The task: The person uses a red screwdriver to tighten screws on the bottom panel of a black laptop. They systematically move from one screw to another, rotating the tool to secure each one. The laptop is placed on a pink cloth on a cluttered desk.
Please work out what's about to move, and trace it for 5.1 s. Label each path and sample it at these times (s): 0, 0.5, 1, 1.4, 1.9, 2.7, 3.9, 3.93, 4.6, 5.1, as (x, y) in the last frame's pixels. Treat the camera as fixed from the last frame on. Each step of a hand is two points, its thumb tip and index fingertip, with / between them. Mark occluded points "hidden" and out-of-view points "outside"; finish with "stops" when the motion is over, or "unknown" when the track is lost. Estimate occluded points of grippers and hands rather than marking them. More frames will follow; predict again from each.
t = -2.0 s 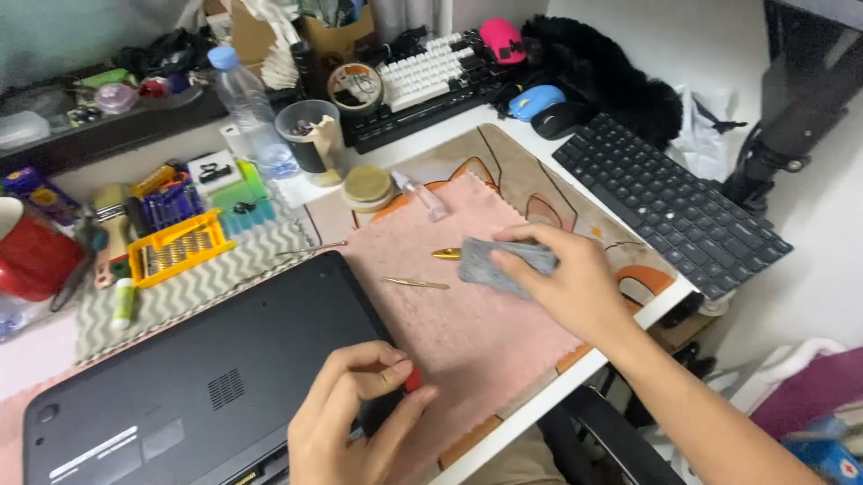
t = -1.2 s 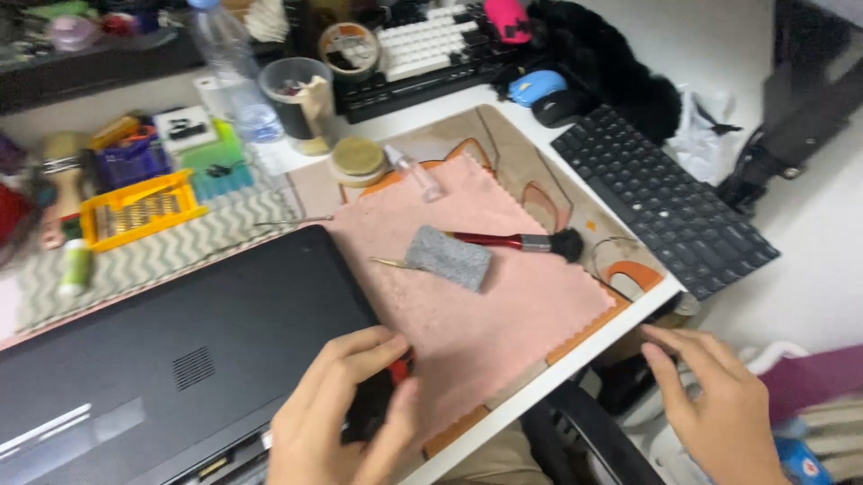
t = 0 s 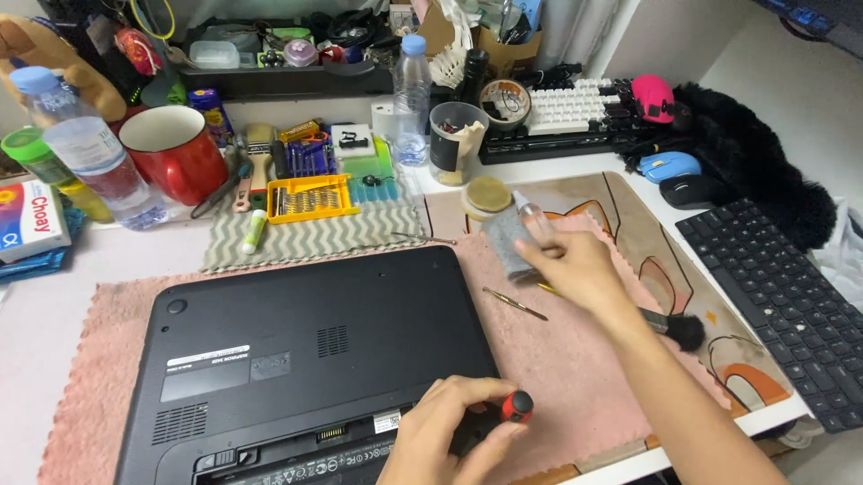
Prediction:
red-handled screwdriver: (512, 407) (512, 399) (516, 399) (520, 404) (515, 410) (519, 407) (513, 416) (513, 416) (522, 412) (521, 387)
slim brass-coloured pick tool: (515, 303) (503, 288) (480, 259) stops
left hand: (520, 427)/(515, 391) (518, 420)/(512, 383) (512, 417)/(512, 400) (524, 434)/(526, 393) (530, 433)/(525, 343) (533, 433)/(527, 412) (535, 440)/(530, 421) (534, 441)/(530, 416) (503, 418)/(522, 401) (454, 389)/(473, 346)
right hand: (516, 244)/(524, 253) (511, 301)/(511, 303) (537, 348)/(509, 345) (564, 395)/(569, 411) (523, 450)/(531, 407) (529, 434)/(493, 388) (608, 414)/(503, 413) (590, 423)/(519, 421) (497, 461)/(525, 399) (486, 443)/(544, 439)

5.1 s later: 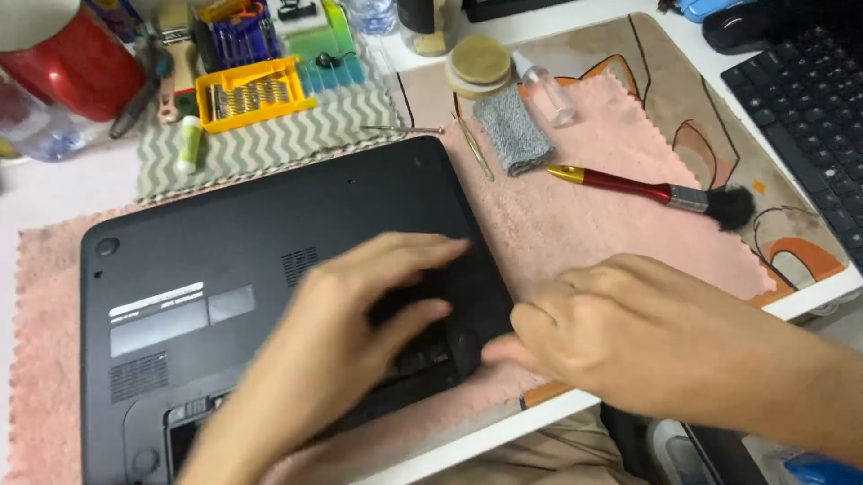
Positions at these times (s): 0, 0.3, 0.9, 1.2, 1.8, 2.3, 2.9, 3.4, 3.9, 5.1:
red-handled screwdriver: (533, 297) (531, 279) (334, 148) (335, 151) (334, 146) (333, 141) (337, 139) (335, 143) (336, 145) (329, 143)
left hand: (448, 308)/(469, 253) (354, 205)/(341, 157) (357, 210)/(339, 167) (360, 210)/(341, 167) (346, 183)/(326, 153) (336, 155)/(331, 137) (337, 163)/(310, 101) (337, 164)/(303, 86) (339, 164)/(307, 83) (340, 160)/(310, 83)
right hand: (494, 361)/(563, 351) (523, 299)/(517, 298) (346, 145)/(335, 155) (342, 146)/(337, 158) (315, 178)/(337, 123) (423, 96)/(354, 152) (423, 100)/(372, 129) (417, 96)/(358, 131) (425, 114)/(373, 136) (311, 131)/(388, 104)

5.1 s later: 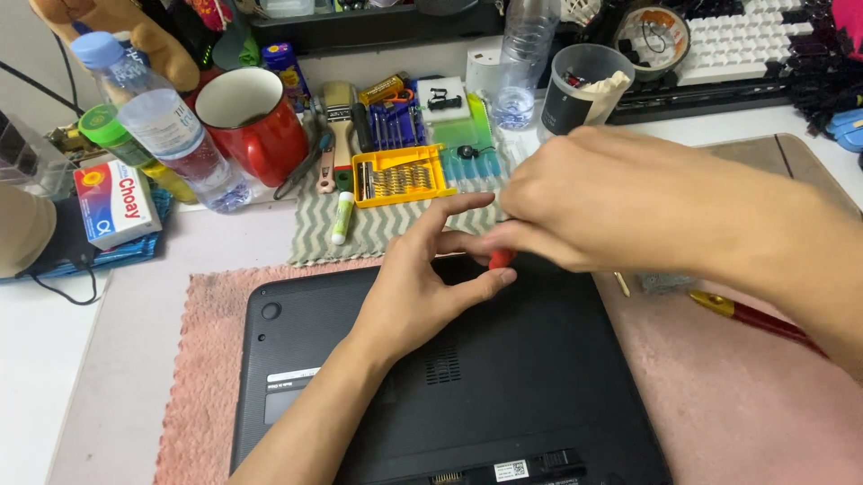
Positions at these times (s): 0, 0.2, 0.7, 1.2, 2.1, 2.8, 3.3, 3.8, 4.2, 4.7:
red-handled screwdriver: (499, 257) (505, 234) (501, 261) (497, 244) (500, 264) (495, 246) (491, 245) (499, 242) (494, 247) (535, 223)
left hand: (510, 278)/(492, 202) (508, 280)/(490, 198) (483, 267)/(489, 197) (508, 273)/(510, 240) (473, 272)/(505, 263) (481, 295)/(480, 231) (493, 311)/(479, 244) (492, 309)/(479, 255) (493, 311)/(486, 269) (494, 308)/(486, 266)
right hand: (485, 244)/(560, 229) (473, 268)/(565, 232) (475, 251)/(553, 218) (542, 231)/(492, 223) (482, 262)/(572, 232) (492, 252)/(528, 240) (485, 273)/(522, 252) (474, 266)/(552, 235) (483, 286)/(501, 256) (518, 248)/(515, 236)

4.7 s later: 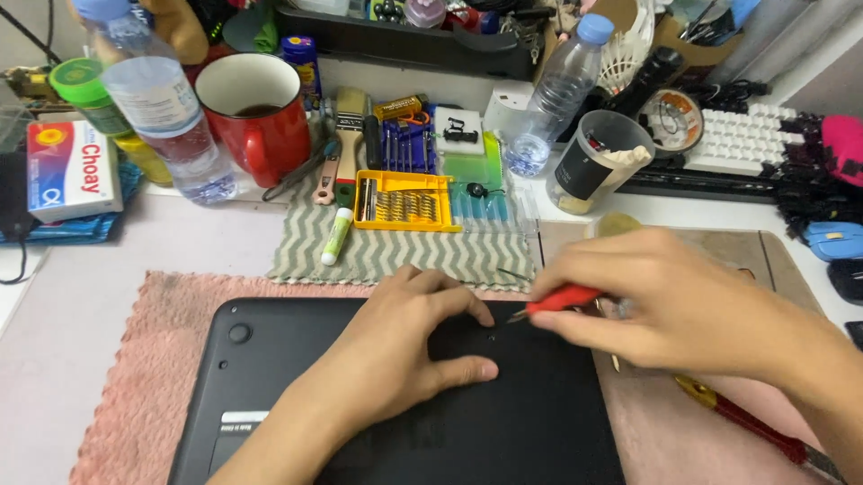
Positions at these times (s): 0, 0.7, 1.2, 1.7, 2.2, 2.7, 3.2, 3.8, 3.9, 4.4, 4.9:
red-handled screwdriver: (560, 300) (661, 304) (658, 303) (625, 339) (612, 422) (639, 280) (605, 246) (592, 249) (602, 255) hidden hidden
left hand: (494, 377)/(489, 326) (499, 352)/(492, 348) (492, 330)/(477, 347) (465, 282)/(464, 276) (471, 273)/(474, 276) (475, 295)/(474, 295) (480, 309)/(477, 311) stops
right hand: (539, 325)/(534, 308) (631, 340)/(634, 325) (628, 337)/(635, 313) (607, 380)/(609, 349) (665, 397)/(628, 391) (625, 325)/(632, 292) (601, 311)/(572, 259) (612, 303)/(605, 281) (574, 325)/(626, 286) (602, 311)/(588, 313) (641, 294)/(592, 315)

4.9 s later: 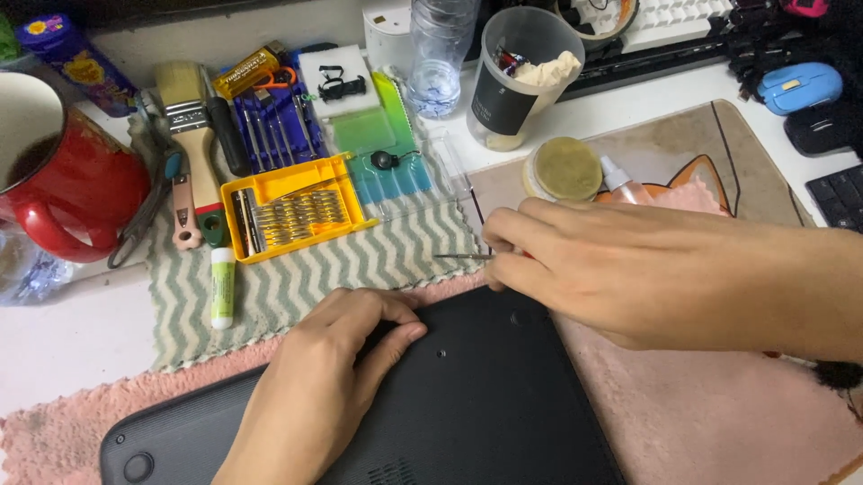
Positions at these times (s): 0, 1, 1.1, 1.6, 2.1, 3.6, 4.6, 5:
red-handled screwdriver: hidden hidden (526, 290) hidden hidden (563, 391) stops
small silver precision screwdriver: hidden hidden hidden hidden hidden hidden (245, 144) (434, 226)
left hand: (416, 334)/(417, 327) (416, 331)/(413, 326) (417, 329)/(412, 326) (414, 329)/(411, 325) (398, 317)/(417, 294) (378, 313)/(377, 339) (375, 317)/(358, 356) (377, 322)/(377, 328)
right hand: (596, 261)/(547, 296) (509, 308)/(548, 288) (524, 306)/(532, 288) (513, 302)/(552, 283) (526, 286)/(576, 283) (315, 170)/(320, 174) (256, 130)/(279, 129) (441, 219)/(438, 213)

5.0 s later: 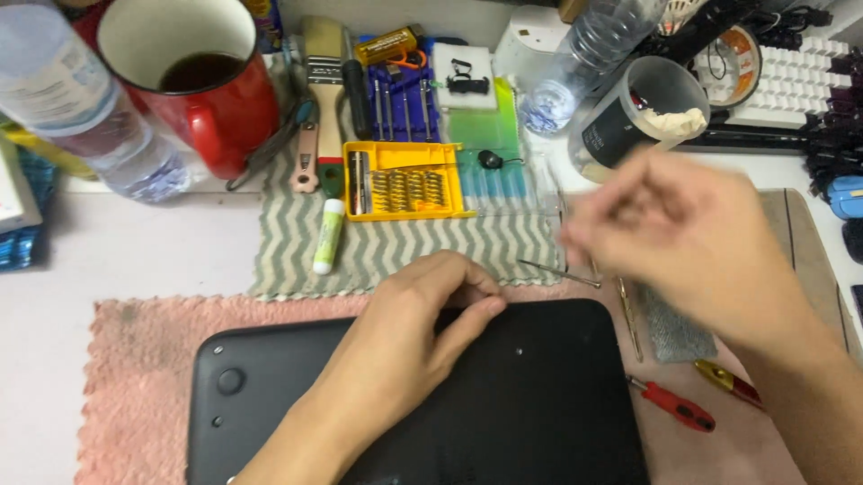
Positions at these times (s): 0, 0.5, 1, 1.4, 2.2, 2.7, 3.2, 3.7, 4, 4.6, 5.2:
small silver precision screwdriver: (565, 230) (554, 270) (542, 309) (533, 339) (531, 337) (554, 336) (564, 351) (556, 331) (604, 288) (586, 231) (586, 222)
small silver precision screwdriver: (560, 272) (560, 272) (560, 272) (560, 272) (560, 272) (560, 272) (560, 272) (560, 272) (560, 272) (560, 272) (605, 306)
left hand: (498, 303)/(491, 309) (495, 281)/(504, 279) (496, 282)/(507, 279) (500, 283)/(508, 282) (497, 285)/(507, 283) (502, 292)/(511, 285) (503, 320)/(511, 303) (501, 316)/(505, 307) (495, 304)/(512, 288) (527, 354)/(516, 341) (506, 308)/(518, 294)
right hand: (575, 226)/(572, 220) (563, 351)/(551, 346) (530, 363)/(556, 381) (546, 366)/(530, 347) (561, 366)/(525, 346) (553, 348)/(530, 341) (559, 379)/(543, 365) (561, 350)/(542, 356) (595, 302)/(600, 292) (592, 256)/(583, 249) (622, 311)/(600, 302)

